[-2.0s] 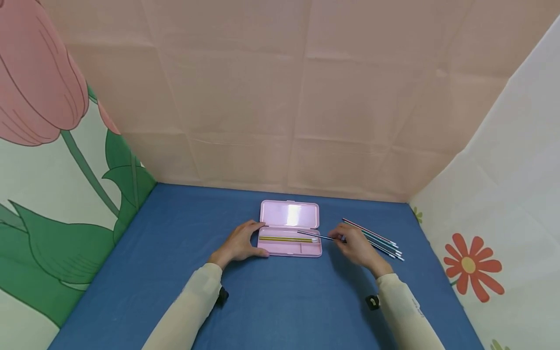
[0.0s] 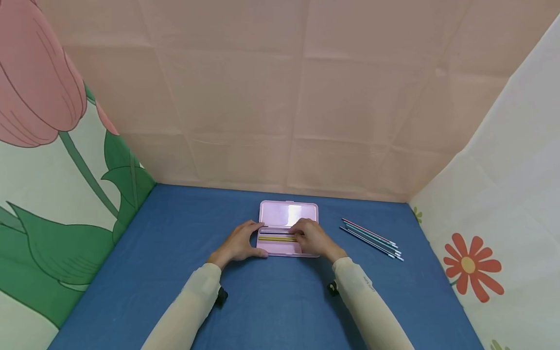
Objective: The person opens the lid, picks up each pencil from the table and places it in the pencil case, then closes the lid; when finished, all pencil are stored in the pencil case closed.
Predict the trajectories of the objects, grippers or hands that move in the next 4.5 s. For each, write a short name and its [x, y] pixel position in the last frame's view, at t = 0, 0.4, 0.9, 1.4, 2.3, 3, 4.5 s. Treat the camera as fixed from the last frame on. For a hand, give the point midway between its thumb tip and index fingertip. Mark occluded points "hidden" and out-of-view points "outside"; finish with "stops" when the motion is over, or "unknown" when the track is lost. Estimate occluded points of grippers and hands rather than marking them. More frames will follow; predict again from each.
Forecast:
dark blue pencil: [367, 242] [367, 242] [367, 242] [367, 242] [366, 244] [358, 242] [288, 234]
right hand: [289, 234] [307, 234] [340, 242] [366, 246] [370, 251] [363, 248] [297, 235]

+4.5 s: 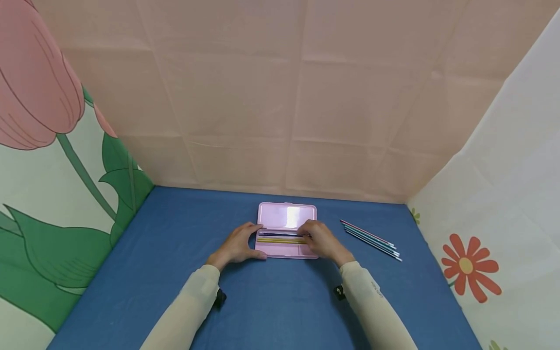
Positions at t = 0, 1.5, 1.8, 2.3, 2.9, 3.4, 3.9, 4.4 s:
right hand: [296, 236] [289, 236] [297, 234] [320, 238] [350, 246] [371, 248] [372, 251] [370, 254]

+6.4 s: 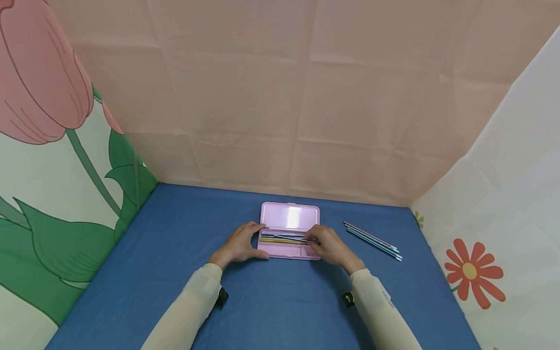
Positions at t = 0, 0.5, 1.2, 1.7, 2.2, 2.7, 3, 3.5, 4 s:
right hand: [303, 241] [290, 241] [288, 242] [287, 242] [302, 238] [340, 242] [359, 244] [369, 245] [370, 248]

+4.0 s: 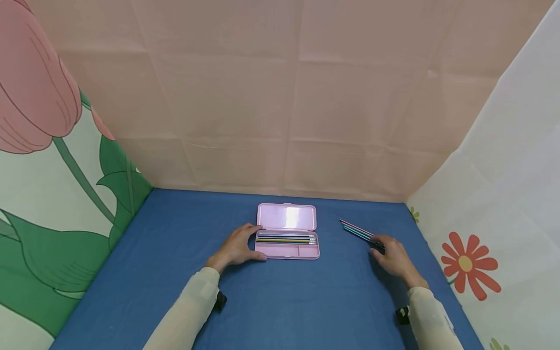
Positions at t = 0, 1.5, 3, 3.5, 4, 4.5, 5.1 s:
dark teal pencil: [370, 242] [335, 238] [283, 240] stops
right hand: [367, 245] [335, 240] [280, 239] [280, 239] [282, 238] [299, 238] [338, 238]

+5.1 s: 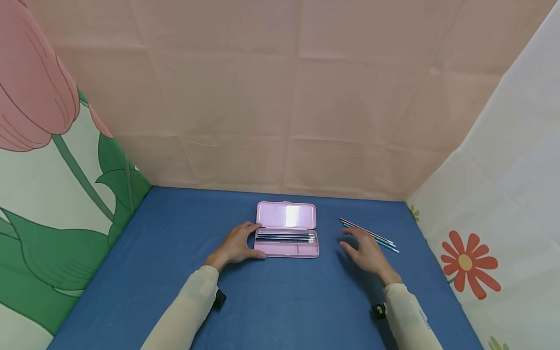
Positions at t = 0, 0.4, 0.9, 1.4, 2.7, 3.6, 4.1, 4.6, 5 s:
teal green pencil: [372, 239] [372, 239] [370, 239] [368, 244] [317, 236] [286, 235] stops
right hand: [338, 237] [363, 238] [367, 240] [367, 246] [320, 238] [288, 235] [282, 235] stops

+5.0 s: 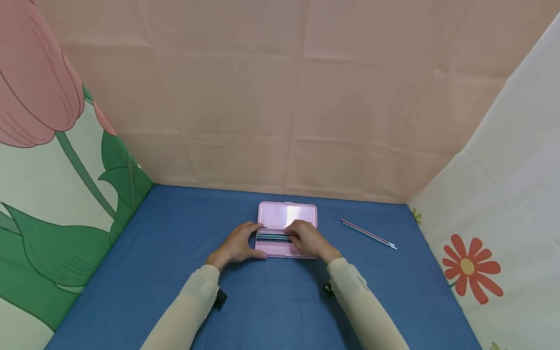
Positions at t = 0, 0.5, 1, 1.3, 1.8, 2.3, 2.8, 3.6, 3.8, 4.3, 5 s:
light blue pencil: [369, 235] [369, 235] [369, 235] [369, 235] [369, 235] [369, 234] [369, 240] [354, 235] [346, 234] [314, 232] [287, 230]
right hand: [283, 235] [301, 234] [331, 237] [349, 241] [368, 241] [372, 241] [371, 245] [360, 241] [352, 239] [322, 236] [295, 233]

